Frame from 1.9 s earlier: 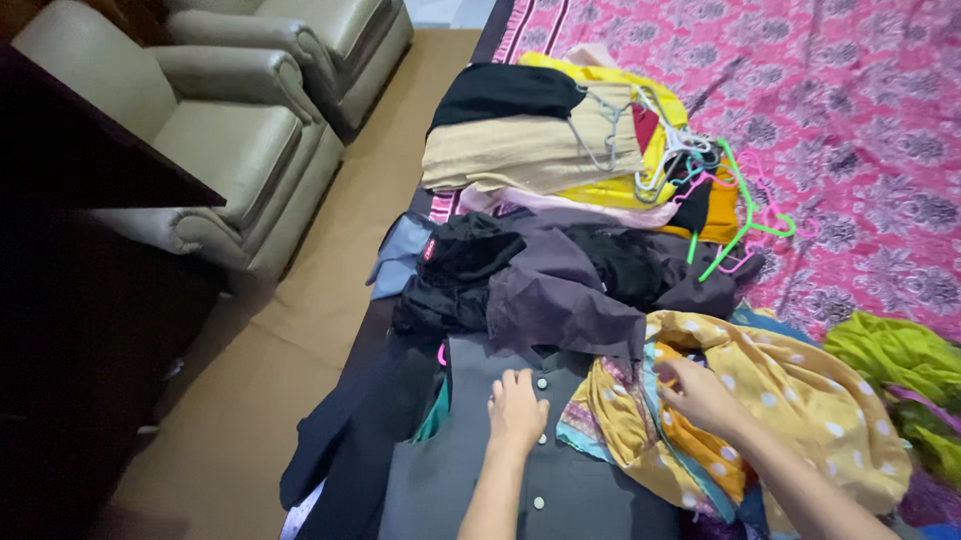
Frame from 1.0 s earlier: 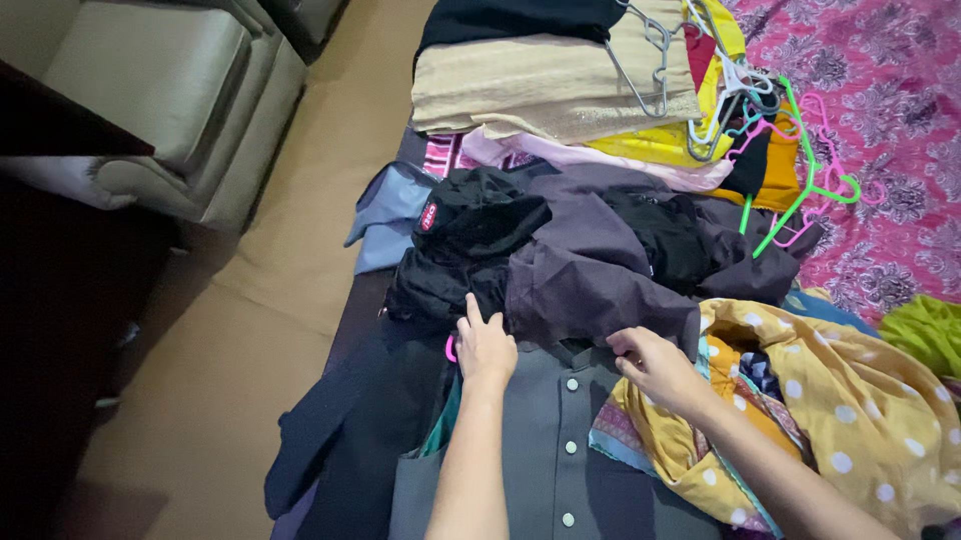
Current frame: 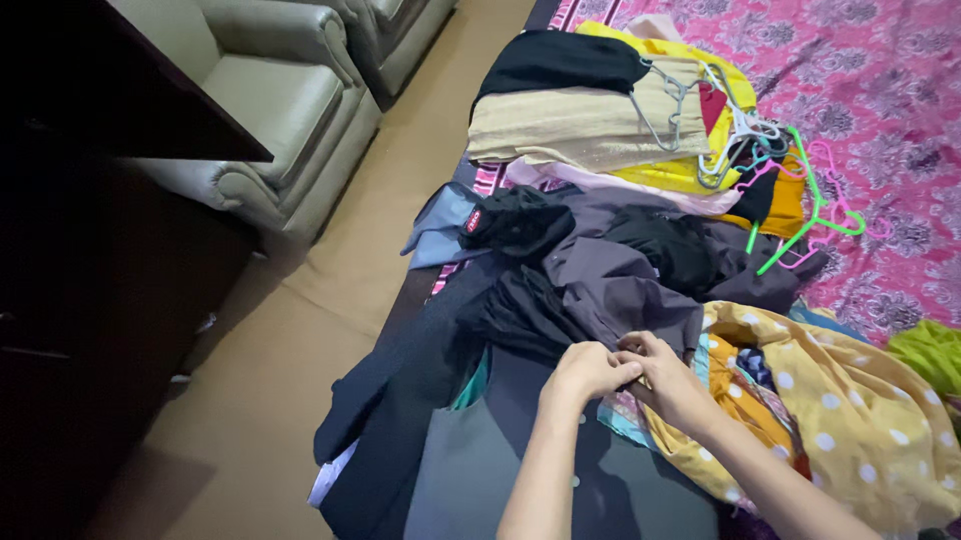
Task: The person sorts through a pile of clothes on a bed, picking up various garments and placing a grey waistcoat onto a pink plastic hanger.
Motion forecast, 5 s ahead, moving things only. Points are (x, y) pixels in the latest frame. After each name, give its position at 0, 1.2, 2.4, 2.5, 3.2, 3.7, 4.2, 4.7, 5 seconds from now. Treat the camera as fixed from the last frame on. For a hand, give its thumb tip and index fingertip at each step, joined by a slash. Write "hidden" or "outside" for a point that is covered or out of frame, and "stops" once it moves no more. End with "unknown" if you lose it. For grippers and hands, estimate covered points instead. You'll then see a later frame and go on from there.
plain black garment: (526, 312) (740, 381) outside outside outside stops
left hand: (637, 370)/(619, 376) (692, 322)/(671, 299) (943, 458)/(919, 432) (937, 469)/(913, 451) (800, 413)/(781, 405) (639, 356)/(625, 345) (550, 308)/(537, 293) (549, 271)/(540, 260) (546, 267)/(534, 268)
right hand: (625, 388)/(609, 358) (815, 375)/(844, 345) outside outside (886, 527)/(884, 491) (720, 409)/(719, 368) (606, 346)/(602, 313) (578, 321)/(579, 295) (583, 323)/(582, 296)

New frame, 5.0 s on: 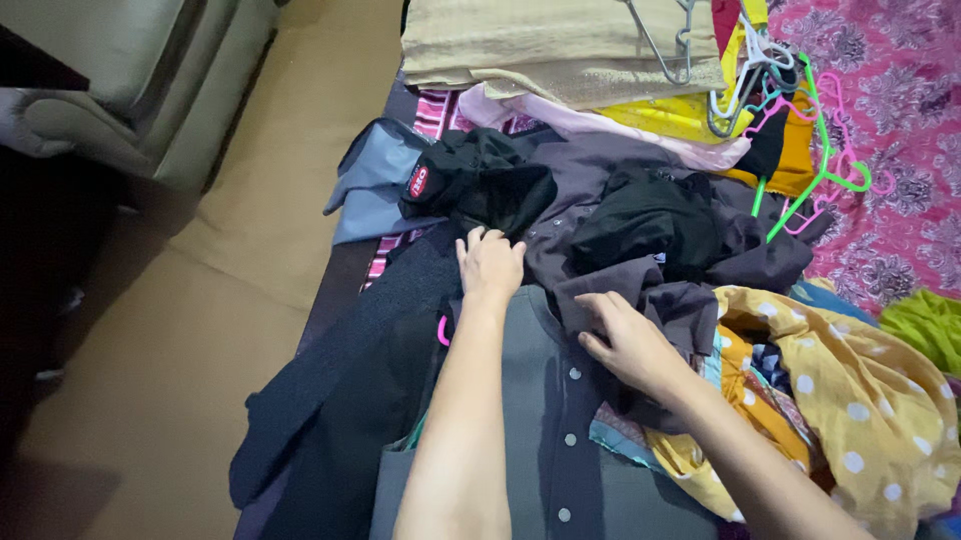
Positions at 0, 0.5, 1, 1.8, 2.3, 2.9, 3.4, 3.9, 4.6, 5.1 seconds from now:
black garment with red label: (480, 183) (490, 221) (574, 393) outside outside outside outside outside outside outside
left hand: (524, 247)/(508, 246) (557, 262)/(521, 239) (659, 510)/(652, 487) (697, 452)/(685, 436) outside outside outside outside outside outside
right hand: (581, 338)/(578, 299) (628, 307)/(617, 312) (627, 406)/(611, 373) (864, 512)/(854, 454) outside outside outside outside outside outside

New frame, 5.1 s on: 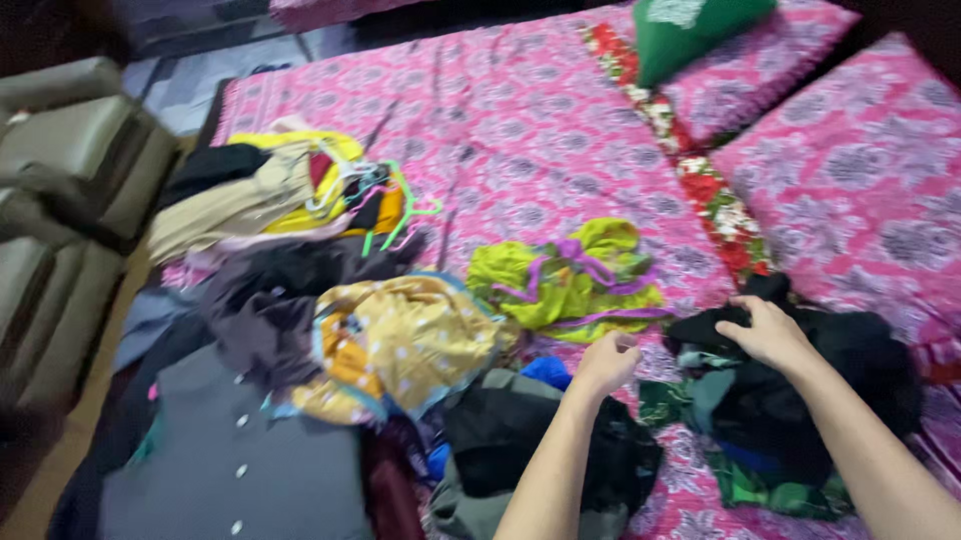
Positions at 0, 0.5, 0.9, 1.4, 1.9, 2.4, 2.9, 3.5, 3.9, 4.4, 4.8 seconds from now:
black garment with white logo: (285, 267) (285, 267) (285, 267) (285, 267) (285, 267) (285, 267) (298, 263) (172, 304) (196, 375) (296, 413) (391, 437)
left hand: (639, 352)/(632, 342) (495, 377)/(489, 368) (406, 401)/(401, 398) (360, 406)/(353, 403) (322, 397)/(320, 394) (292, 380)/(294, 377) (279, 378)/(283, 377) (273, 373)/(230, 352) (281, 397)/(270, 376) (332, 403)/(314, 365) (402, 424)/(387, 406)
right hand: (720, 328)/(739, 300) (556, 340)/(559, 316) (463, 359)/(465, 339) (412, 348)/(414, 331) (387, 330)/(392, 318) (347, 306)/(354, 293) (363, 288)/(363, 275) (281, 319)/(286, 306) (306, 354)/(303, 350) (407, 389)/(394, 367) (477, 363)/(468, 350)

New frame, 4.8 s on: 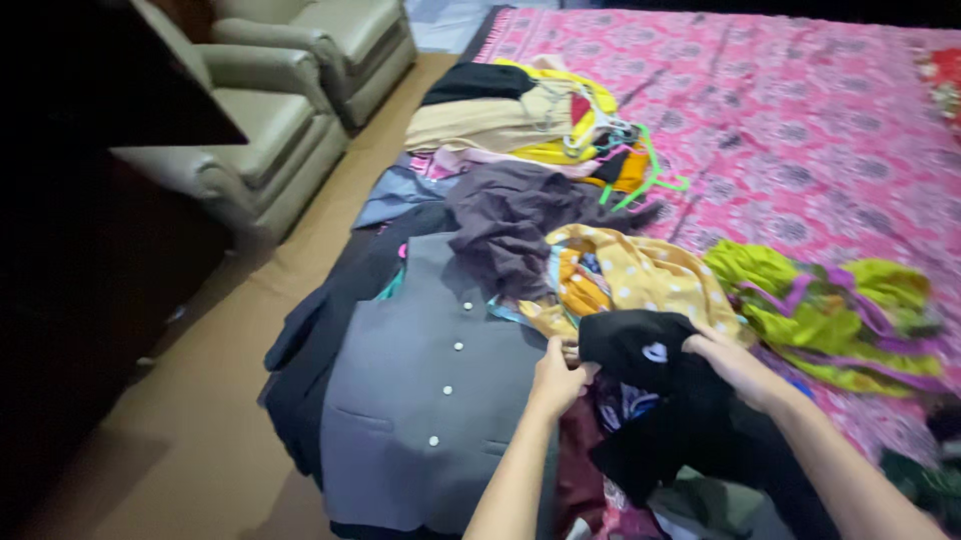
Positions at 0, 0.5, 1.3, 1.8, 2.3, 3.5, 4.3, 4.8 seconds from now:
black garment with white logo: (649, 368) (704, 425) (686, 353) (737, 349) (826, 404) outside hidden hidden
left hand: (590, 366)/(575, 344) (676, 408)/(673, 421) (553, 281)/(544, 285) (609, 273)/(596, 262) (869, 354)/(876, 334) (872, 415)/(855, 403) (599, 346)/(593, 341) (481, 364)/(480, 361)
right hand: (685, 343)/(669, 328) (767, 380)/(724, 385) outside/(957, 251) (894, 296)/(891, 274) (865, 384)/(872, 353) outside (717, 312)/(729, 301) (604, 326)/(615, 322)

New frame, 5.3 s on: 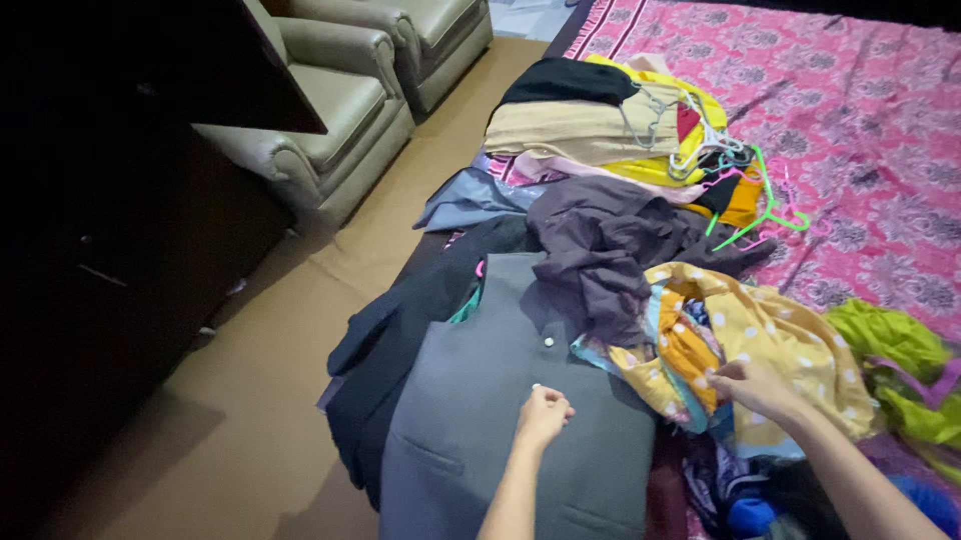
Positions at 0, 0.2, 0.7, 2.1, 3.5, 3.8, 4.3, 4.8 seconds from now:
dark purple-grey garment: (608, 243) (608, 243) (608, 243) (608, 243) (622, 248) (670, 238) (632, 252) (619, 239)
left hand: (562, 401)/(559, 398) (561, 387)/(559, 386) (586, 389)/(583, 386) (521, 342)/(521, 343) (611, 311)/(598, 298) (590, 321)/(581, 313) (561, 330)/(554, 326) (534, 329)/(529, 328)
right hand: (711, 378)/(718, 378) (722, 377)/(725, 381) (748, 392)/(753, 395) (594, 332)/(590, 270) (654, 292)/(652, 263) (759, 250)/(773, 223) (650, 279)/(657, 252) (593, 277)/(590, 260)

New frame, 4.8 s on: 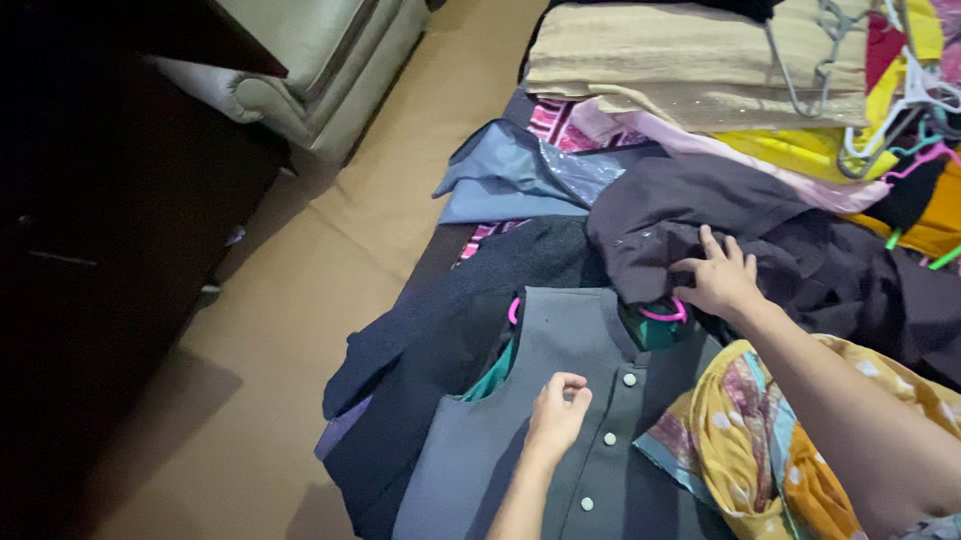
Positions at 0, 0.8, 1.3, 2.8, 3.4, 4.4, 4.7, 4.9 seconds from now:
dark purple-grey garment: (728, 240) (796, 313) (850, 399) outside (957, 339) stops
yellow polka-dot scarf: (781, 442) (781, 442) (781, 442) (781, 442) (781, 442) (811, 428) (771, 400) (718, 381)
left hand: (586, 392)/(579, 382) (667, 411)/(598, 327) (789, 411)/(763, 355) (695, 416)/(678, 392) (706, 425)/(689, 411) (848, 519)/(830, 453) (774, 481)/(832, 476) (668, 455)/(661, 408)
right hand: (678, 298)/(677, 267) (743, 380)/(707, 354) (860, 435)/(880, 360) outside (904, 473)/(916, 459) outside outside/(844, 483) (841, 479)/(816, 459)

